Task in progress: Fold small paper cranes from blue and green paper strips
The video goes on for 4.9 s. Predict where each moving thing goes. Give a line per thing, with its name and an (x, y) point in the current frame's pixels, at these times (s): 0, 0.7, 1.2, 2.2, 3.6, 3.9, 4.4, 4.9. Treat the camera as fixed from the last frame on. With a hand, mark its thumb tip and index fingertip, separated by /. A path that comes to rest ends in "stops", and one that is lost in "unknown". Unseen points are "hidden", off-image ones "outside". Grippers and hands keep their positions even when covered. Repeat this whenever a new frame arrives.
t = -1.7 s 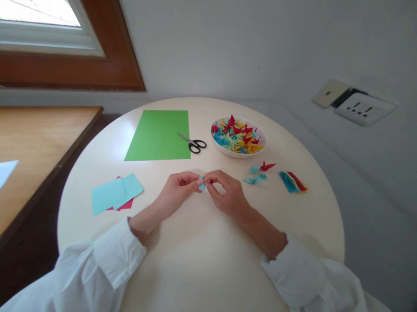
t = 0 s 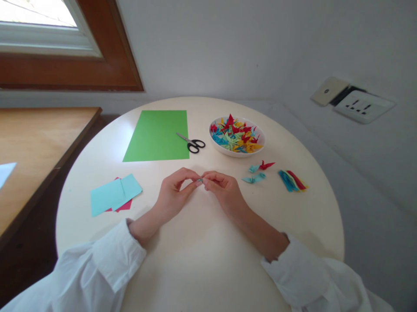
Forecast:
left hand: (202, 182)/(201, 181) (200, 181)/(200, 182) (201, 179)/(199, 180) (199, 176)/(197, 173) (202, 180)/(203, 180) (201, 181)/(203, 181) stops

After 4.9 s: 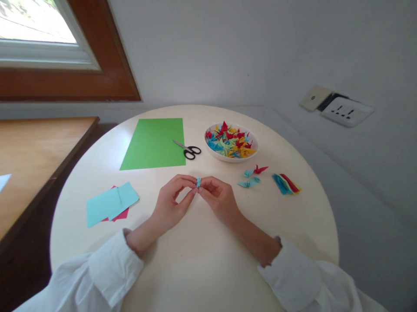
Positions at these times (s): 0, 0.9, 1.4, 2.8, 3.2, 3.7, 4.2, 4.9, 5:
small light blue paper crane: (199, 182) (199, 185) (198, 184) (193, 181) (197, 182) (224, 180) (233, 176) stops
left hand: (196, 191)/(198, 190) (198, 185)/(195, 188) (193, 181)/(190, 185) (190, 178)/(188, 191) (198, 184)/(198, 194) (204, 190)/(206, 196) stops
right hand: (197, 189)/(199, 187) (203, 181)/(205, 189) (205, 180)/(206, 189) (210, 173)/(210, 186) (197, 188)/(201, 185) (225, 179)/(223, 181) (236, 175)/(235, 176) (255, 176)/(252, 175) (257, 175)/(254, 175)

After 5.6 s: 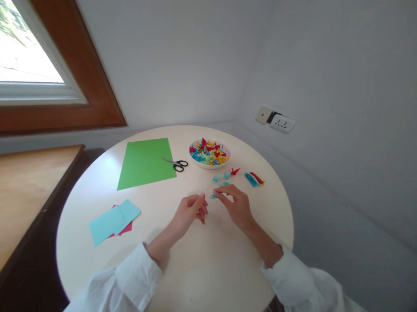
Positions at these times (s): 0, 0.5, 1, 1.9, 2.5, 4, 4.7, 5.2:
small light blue paper crane: (214, 195) (212, 198) (212, 196) (208, 199) (209, 201) (238, 181) stops
left hand: (206, 193)/(208, 207) (211, 202)/(209, 208) (211, 202)/(208, 208) (209, 200)/(207, 207) (209, 202)/(208, 210) (203, 197)/(205, 204) (194, 251)/(197, 215) (194, 250)/(197, 214)
right hand: (215, 193)/(213, 191) (215, 190)/(216, 189) (217, 189)/(217, 188) (211, 196)/(214, 191) (214, 197)/(214, 193) (250, 175)/(246, 177) (214, 241)/(202, 216) unknown

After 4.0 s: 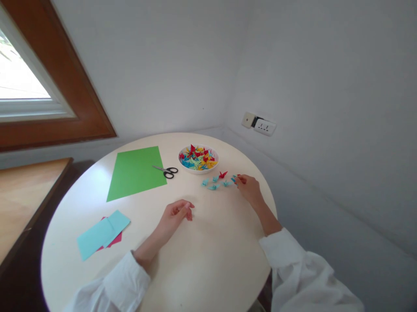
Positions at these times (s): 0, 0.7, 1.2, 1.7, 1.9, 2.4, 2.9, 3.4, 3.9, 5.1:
small light blue paper crane: (205, 183) (205, 183) (205, 183) (205, 183) (205, 183) (205, 183) (205, 183) (205, 183) (205, 183) (208, 151)
small light blue paper crane: (213, 187) (213, 187) (213, 187) (213, 187) (213, 187) (213, 187) (213, 187) (214, 186) (217, 167) hidden
left hand: (190, 202)/(194, 209) (184, 257)/(186, 220) stops
right hand: (236, 178)/(233, 180) (204, 245)/(192, 221) unknown

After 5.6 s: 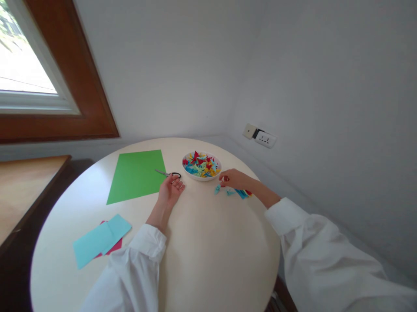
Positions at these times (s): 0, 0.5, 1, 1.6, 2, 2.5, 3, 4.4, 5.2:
left hand: (173, 174)/(175, 176) (173, 174)/(175, 177) (172, 174)/(174, 177) (172, 174)/(174, 177) (173, 174)/(174, 177) (172, 175)/(174, 177) (171, 175)/(174, 177) (189, 190)/(188, 194) (111, 248)/(98, 226)
right hand: (221, 184)/(219, 182) (219, 180)/(220, 185) (220, 157)/(221, 161) (226, 194)/(224, 187) (225, 187)/(225, 185) (225, 156)/(223, 153) (226, 181)/(222, 181) (203, 199)/(196, 197) (158, 232)/(150, 218)

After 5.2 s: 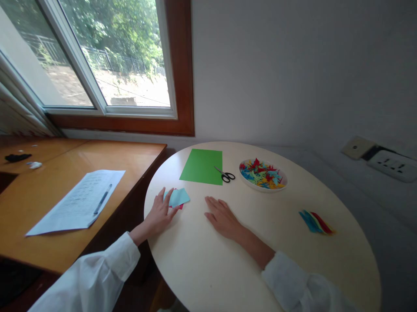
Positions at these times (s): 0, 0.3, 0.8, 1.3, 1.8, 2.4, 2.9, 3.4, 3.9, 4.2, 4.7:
large green paper sheet: (204, 166) (204, 166) (204, 166) (205, 172) (210, 186) (212, 196) (210, 199) (209, 197) (209, 200) (213, 206) (223, 211)
black-handled scissors: (225, 175) (225, 175) (225, 175) (225, 175) (225, 175) (235, 195) (227, 176) (225, 164) stops
left hand: (178, 206)/(174, 190) (177, 208)/(175, 193) (176, 199)/(174, 189) (181, 201)/(179, 186) (206, 222)/(207, 204) (202, 239)/(208, 216) (193, 251)/(204, 224) (193, 251)/(204, 224) (194, 251)/(204, 225) (198, 248)/(207, 225) (200, 260)/(209, 228)
right hand: (207, 213)/(203, 199) (182, 208)/(181, 197) (198, 185)/(201, 177) (207, 194)/(206, 187) (214, 216)/(209, 208) (235, 207)/(232, 198) (223, 186)/(222, 179) (221, 169)/(221, 164) (214, 202)/(211, 186) (230, 267)/(220, 225) (241, 268)/(232, 233)

